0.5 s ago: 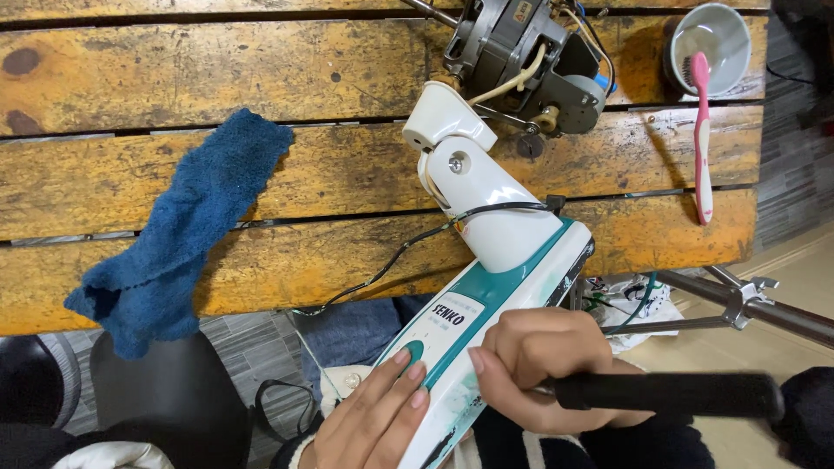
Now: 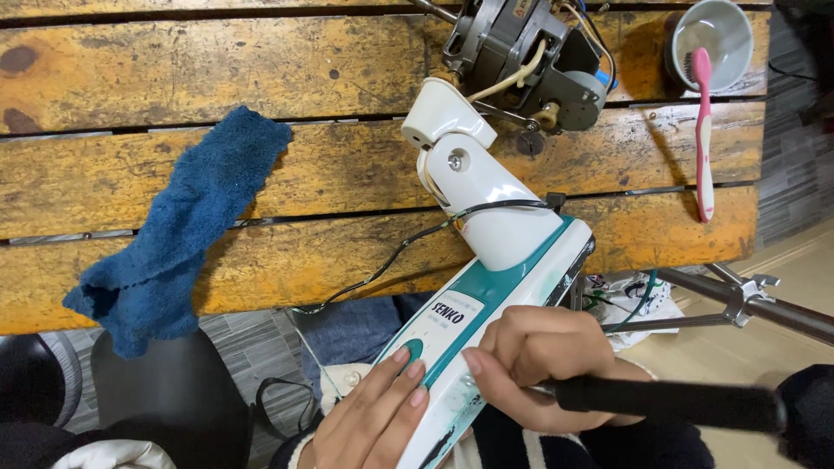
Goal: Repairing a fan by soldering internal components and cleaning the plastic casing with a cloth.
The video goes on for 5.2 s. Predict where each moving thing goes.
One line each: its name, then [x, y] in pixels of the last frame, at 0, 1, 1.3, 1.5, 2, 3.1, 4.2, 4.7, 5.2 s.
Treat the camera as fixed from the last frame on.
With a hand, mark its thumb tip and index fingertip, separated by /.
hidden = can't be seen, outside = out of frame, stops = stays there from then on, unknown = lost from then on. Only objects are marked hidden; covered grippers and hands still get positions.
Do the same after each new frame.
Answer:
black-handled scraping tool: [639, 399] [638, 393] [639, 399] [642, 395] [655, 406] [663, 376] [651, 394] stops
left hand: [418, 431]/[423, 393] [415, 430]/[423, 393] [420, 428]/[421, 393] [421, 431]/[424, 391] [418, 430]/[422, 393] [443, 439]/[402, 385] [468, 438]/[426, 392] [464, 433]/[425, 393] [441, 430]/[427, 394]
right hand: [469, 355]/[537, 382] [472, 356]/[543, 383] [471, 351]/[539, 381] [476, 348]/[542, 379] [478, 364]/[549, 388] [512, 382]/[573, 386] [475, 355]/[546, 384] [476, 356]/[552, 381] [476, 366]/[550, 382]

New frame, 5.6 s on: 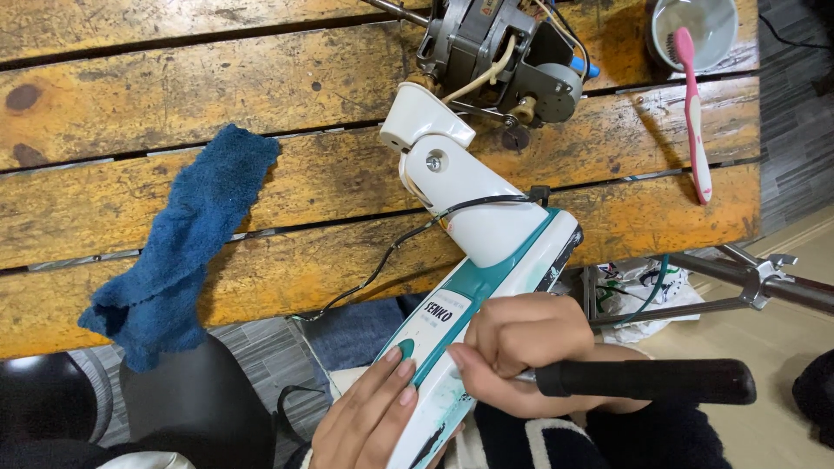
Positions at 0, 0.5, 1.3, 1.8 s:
black-handled scraping tool: [622, 379] [622, 368] [624, 369] [632, 394]
left hand: [407, 424]/[412, 391] [412, 420]/[410, 390] [434, 422]/[411, 390] [433, 424]/[413, 390]

